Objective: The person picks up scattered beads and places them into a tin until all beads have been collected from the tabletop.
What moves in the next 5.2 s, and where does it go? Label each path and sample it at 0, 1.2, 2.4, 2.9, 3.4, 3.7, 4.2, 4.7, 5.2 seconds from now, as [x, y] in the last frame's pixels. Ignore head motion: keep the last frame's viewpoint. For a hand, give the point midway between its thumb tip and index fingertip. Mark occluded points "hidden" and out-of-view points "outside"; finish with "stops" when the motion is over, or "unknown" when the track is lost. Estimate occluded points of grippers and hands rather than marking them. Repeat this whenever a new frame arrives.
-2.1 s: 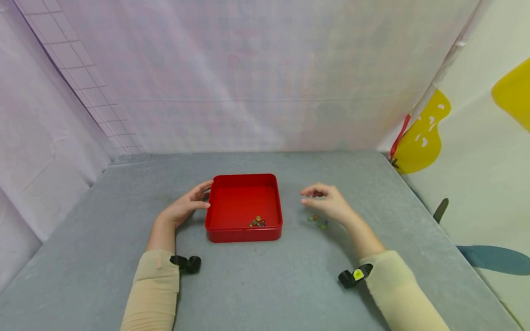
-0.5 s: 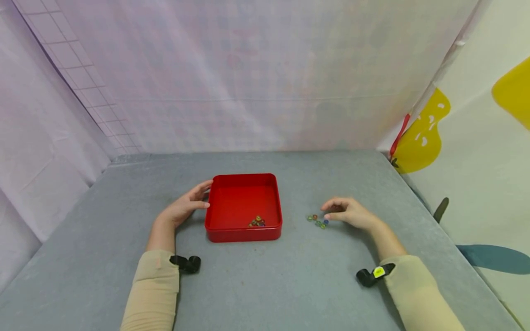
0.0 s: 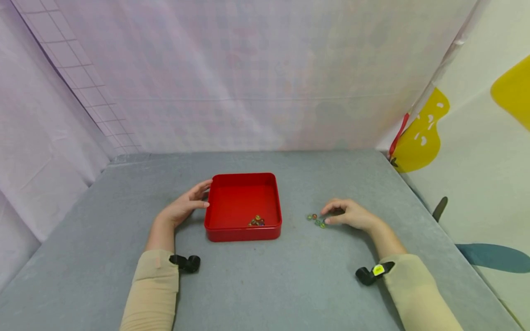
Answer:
blue glass bead: [325, 221] [323, 220] [322, 211] [320, 204] [316, 202] [312, 201] [301, 199] [289, 195] [280, 195]
right hand: [329, 217] [329, 219] [329, 209] [327, 205] [324, 203] [320, 201] [309, 199] [297, 196] [288, 195]

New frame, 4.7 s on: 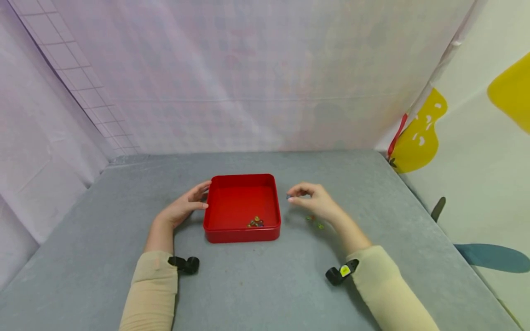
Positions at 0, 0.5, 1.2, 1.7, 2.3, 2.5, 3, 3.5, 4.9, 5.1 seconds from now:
blue glass bead: [287, 196] [279, 195] [272, 195] [270, 195] [265, 217] stops
right hand: [296, 197] [287, 195] [280, 195] [278, 196] [277, 195] [277, 194] [277, 195] [281, 193] [306, 194] [308, 195]

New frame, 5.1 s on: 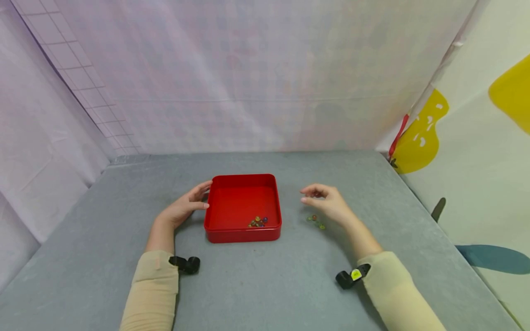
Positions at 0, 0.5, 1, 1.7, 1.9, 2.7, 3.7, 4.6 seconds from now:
red glass bead: [315, 218] [315, 218] [315, 218] [315, 218] [315, 218] [314, 218] [313, 214] [311, 208]
right hand: [308, 195] [316, 198] [320, 203] [320, 211] [320, 212] [319, 217] [320, 212] [318, 207]

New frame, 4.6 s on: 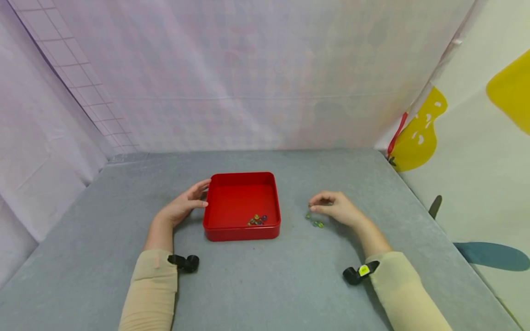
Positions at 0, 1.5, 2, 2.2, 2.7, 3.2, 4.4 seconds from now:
red glass bead: [310, 206] [279, 199] [270, 197] [267, 197] [265, 197] [261, 215] [261, 215]
right hand: [317, 205] [287, 199] [278, 196] [275, 196] [274, 196] [274, 196] [282, 196]

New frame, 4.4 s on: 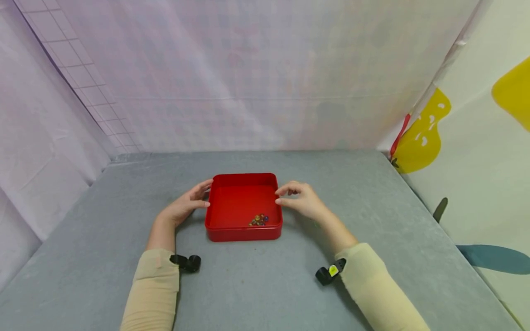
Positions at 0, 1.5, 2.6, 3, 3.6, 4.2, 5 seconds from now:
right hand: [284, 197] [308, 201] [325, 207] [328, 213] [328, 220] stops

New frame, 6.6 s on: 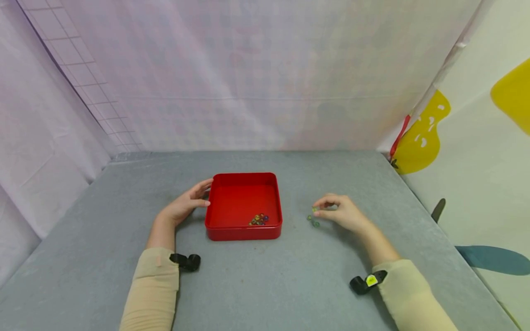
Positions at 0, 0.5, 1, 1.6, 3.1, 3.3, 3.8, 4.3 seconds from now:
yellow-green glass bead: [314, 209] [309, 205] [299, 199] [285, 198] [262, 196] [262, 195] [260, 211] [260, 211]
right hand: [320, 209] [315, 205] [306, 200] [293, 198] [270, 196] stops

